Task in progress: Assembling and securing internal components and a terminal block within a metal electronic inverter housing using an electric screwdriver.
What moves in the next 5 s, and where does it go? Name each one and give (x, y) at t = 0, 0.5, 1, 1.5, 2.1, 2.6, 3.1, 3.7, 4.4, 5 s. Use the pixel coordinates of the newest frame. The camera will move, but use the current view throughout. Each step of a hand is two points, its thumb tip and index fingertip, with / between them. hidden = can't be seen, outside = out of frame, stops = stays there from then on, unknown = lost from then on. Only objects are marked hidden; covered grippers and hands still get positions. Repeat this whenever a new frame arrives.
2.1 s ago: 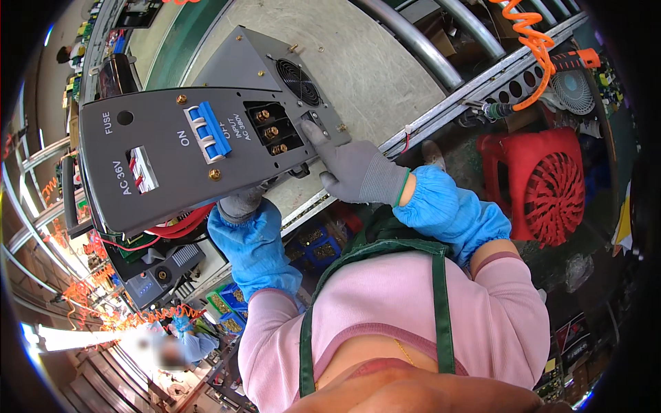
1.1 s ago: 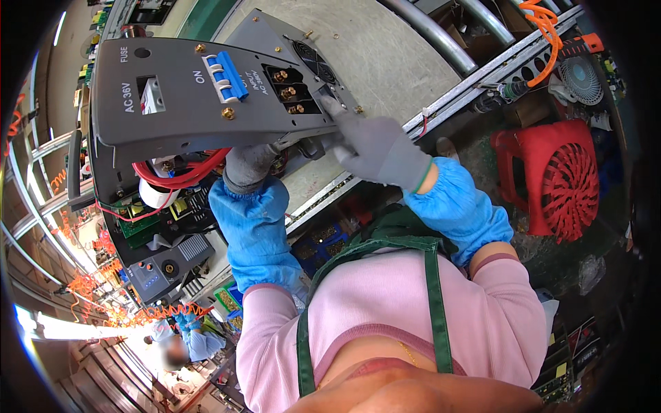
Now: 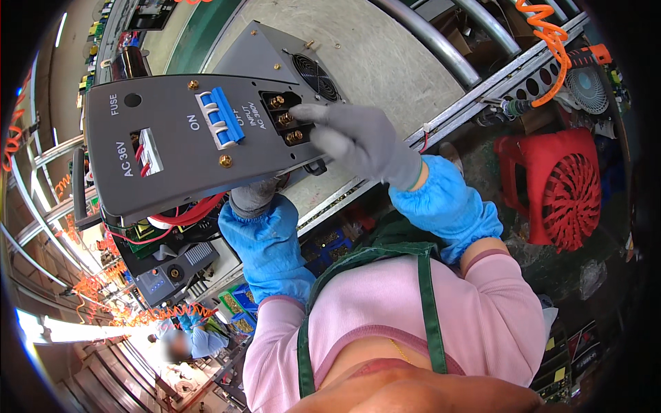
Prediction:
black terminal block with brass studs: (286, 119) (284, 125) (278, 116) (297, 107) hidden hidden hidden hidden (293, 116) (300, 113)
left hand: (280, 152)/(261, 129) (275, 161)/(259, 140) (271, 159)/(259, 140) (277, 158)/(279, 125) (319, 122)/(301, 80) (339, 124)/(326, 90) (351, 133)/(337, 92) (343, 149)/(325, 101) (326, 146)/(298, 116) (331, 144)/(292, 110)
right hand: (314, 143)/(302, 101) (297, 127)/(281, 107) (292, 118)/(277, 100) (330, 133)/(309, 103) (367, 132)/(369, 96) (393, 125)/(377, 102) (384, 134)/(372, 115) (354, 137)/(361, 97) (383, 83)/(375, 80) (499, 123)/(507, 107)

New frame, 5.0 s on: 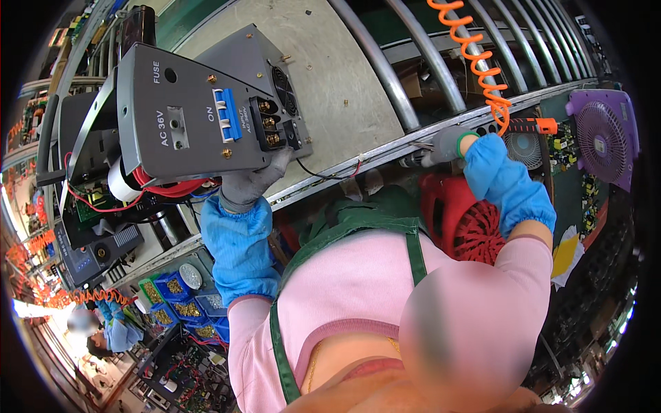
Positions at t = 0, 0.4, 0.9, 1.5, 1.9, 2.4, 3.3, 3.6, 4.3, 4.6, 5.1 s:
silver powered screwdriver: (426, 157) (453, 166) (450, 107) (417, 92) (421, 90) (408, 116) (391, 161) (382, 169) (379, 137) (381, 137) (369, 113)
black terminal block with brass studs: (268, 123) (268, 124) (263, 130) (260, 133) (263, 131) (266, 128) (267, 120) stops
small brass screw: (346, 102) (346, 102) (346, 102) (343, 101) (320, 85) (293, 89) (278, 128) (270, 141) (297, 123) stops
left hand: (287, 155)/(263, 119) (283, 152)/(262, 116) (279, 162)/(256, 129) (280, 161)/(255, 130) (284, 163)/(247, 122) (286, 161)/(253, 122) (288, 146)/(271, 120) (287, 151)/(276, 130) (286, 148)/(262, 113) (286, 153)/(262, 115) (287, 152)/(266, 117)
right hand: (428, 163)/(438, 151) (496, 192)/(489, 168) (466, 143)/(429, 96) (430, 120)/(396, 89) (442, 129)/(404, 86) (440, 145)/(396, 95) (435, 169)/(384, 118) (428, 175)/(376, 122) (395, 152)/(376, 117) (396, 152)/(376, 117) (394, 126)/(361, 93)

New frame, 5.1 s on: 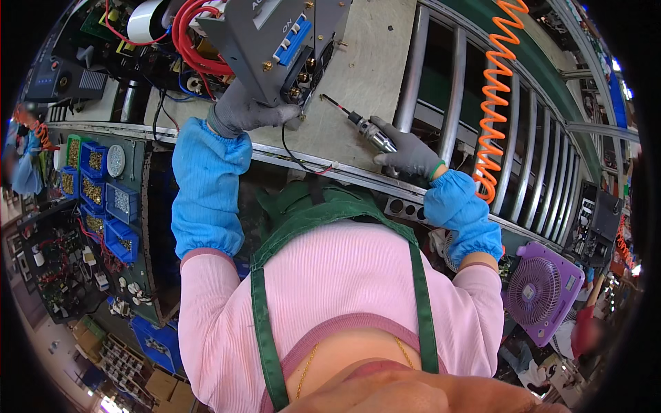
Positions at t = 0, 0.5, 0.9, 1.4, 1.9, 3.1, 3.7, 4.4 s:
silver powered screwdriver: (376, 136) (383, 154) (379, 160) (394, 180) (380, 182) (383, 176) (389, 170) (382, 172)
small brass screw: (321, 97) (321, 111) (317, 99) (312, 93) (295, 101) (335, 97) (345, 95) (335, 95)
left hand: (292, 113)/(301, 73) (293, 113)/(301, 74) (294, 114)/(302, 72) (298, 111)/(303, 78) (302, 119)/(305, 81) (288, 112)/(288, 66) (288, 112)/(285, 64) (267, 111)/(295, 58)
right hand: (379, 162)/(376, 118) (390, 180)/(384, 137) (383, 188)/(380, 143) (399, 220)/(399, 154) (382, 225)/(385, 157) (391, 218)/(385, 152) (401, 209)/(388, 147) (397, 215)/(382, 152)

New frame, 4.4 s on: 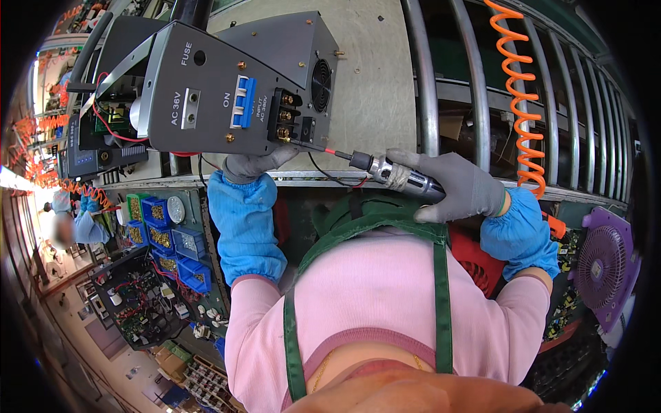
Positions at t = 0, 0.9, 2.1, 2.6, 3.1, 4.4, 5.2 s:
silver powered screwdriver: (401, 178) (401, 124) (414, 87) (397, 55) (418, 98) (413, 106) (411, 109)
small brass screw: (288, 140) (278, 80) (274, 80) (279, 77) stops
left hand: (266, 155)/(279, 96) (294, 151)/(273, 103) (297, 153)/(271, 101) (296, 156)/(272, 100) (244, 130)/(275, 90) (291, 153)/(282, 97) (302, 148)/(281, 97)
right hand: (425, 219)/(398, 156) (429, 165)/(391, 100) (464, 123)/(398, 58) (465, 79)/(370, 33) (455, 135)/(399, 71) (441, 144)/(393, 78) (441, 154)/(401, 79)

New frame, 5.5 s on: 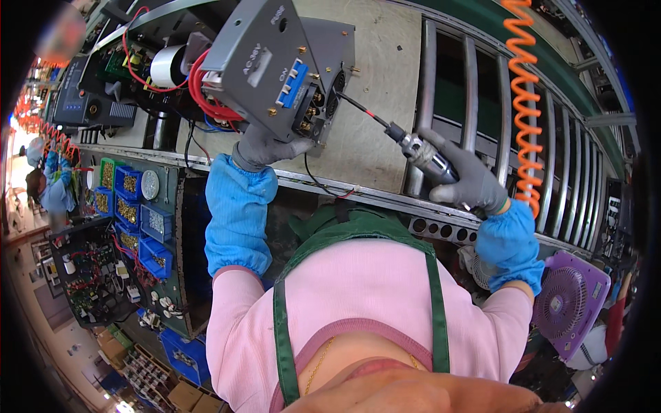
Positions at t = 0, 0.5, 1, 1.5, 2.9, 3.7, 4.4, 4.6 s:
silver powered screwdriver: (426, 158) (407, 183) (411, 182) (403, 174) (443, 164) (429, 208) (429, 178) (419, 169)
black terminal block with brass studs: (309, 112) (304, 139) (305, 128) (305, 128) (305, 128) (305, 128) (301, 112) (297, 114)
small brass screw: hidden hidden hidden hidden (195, 212) (321, 165) (337, 113) (333, 109)
left hand: (310, 149)/(303, 96) (281, 130)/(315, 107) (273, 102)/(309, 96) (144, 192)/(138, 189) (185, 209)/(204, 202) (310, 155)/(331, 157) (303, 142)/(277, 113) (304, 138)/(283, 106)
right hand: (434, 201)/(424, 136) (412, 210)/(409, 160) (414, 207)/(411, 157) (401, 186)/(411, 154) (456, 196)/(442, 149) (448, 246)/(424, 182) (446, 212)/(419, 156) (437, 200)/(411, 146)

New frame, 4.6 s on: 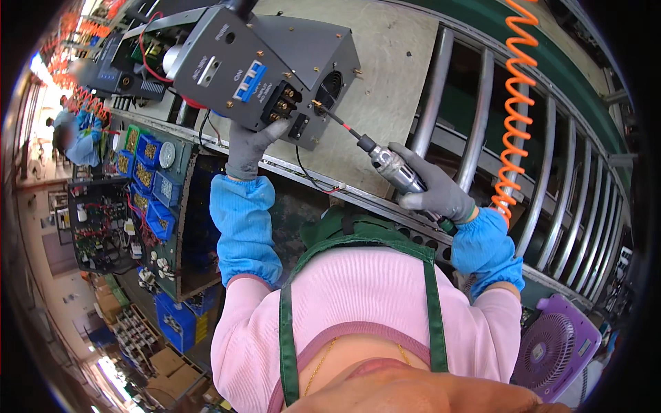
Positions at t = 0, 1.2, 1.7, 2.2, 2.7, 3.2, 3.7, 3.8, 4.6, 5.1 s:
silver powered screwdriver: (396, 171) (386, 139) (386, 133) (399, 135) (393, 135) (420, 161) (333, 187) (309, 183) (245, 175) (178, 124)
black terminal block with brass studs: (282, 105) (283, 107) (282, 107) (308, 107) (302, 105) (310, 98) hidden hidden hidden hidden
small brass screw: (316, 103) (312, 89) (309, 89) hidden hidden hidden hidden hidden hidden hidden
left hand: (287, 127)/(276, 98) (277, 141)/(275, 91) (277, 146)/(270, 85) (304, 136)/(295, 84) (299, 135)/(302, 94) (308, 131)/(311, 99) (213, 145)/(213, 132) (177, 158)/(175, 152) (154, 172)/(152, 169) (141, 163)/(140, 161)
right hand: (408, 204)/(394, 148) (396, 176)/(381, 122) (394, 168)/(381, 116) (406, 170)/(393, 116) (401, 161)/(394, 111) (430, 190)/(415, 149) (332, 204)/(333, 177) (307, 198)/(313, 175) (238, 191)/(254, 168) (166, 147)/(190, 102)

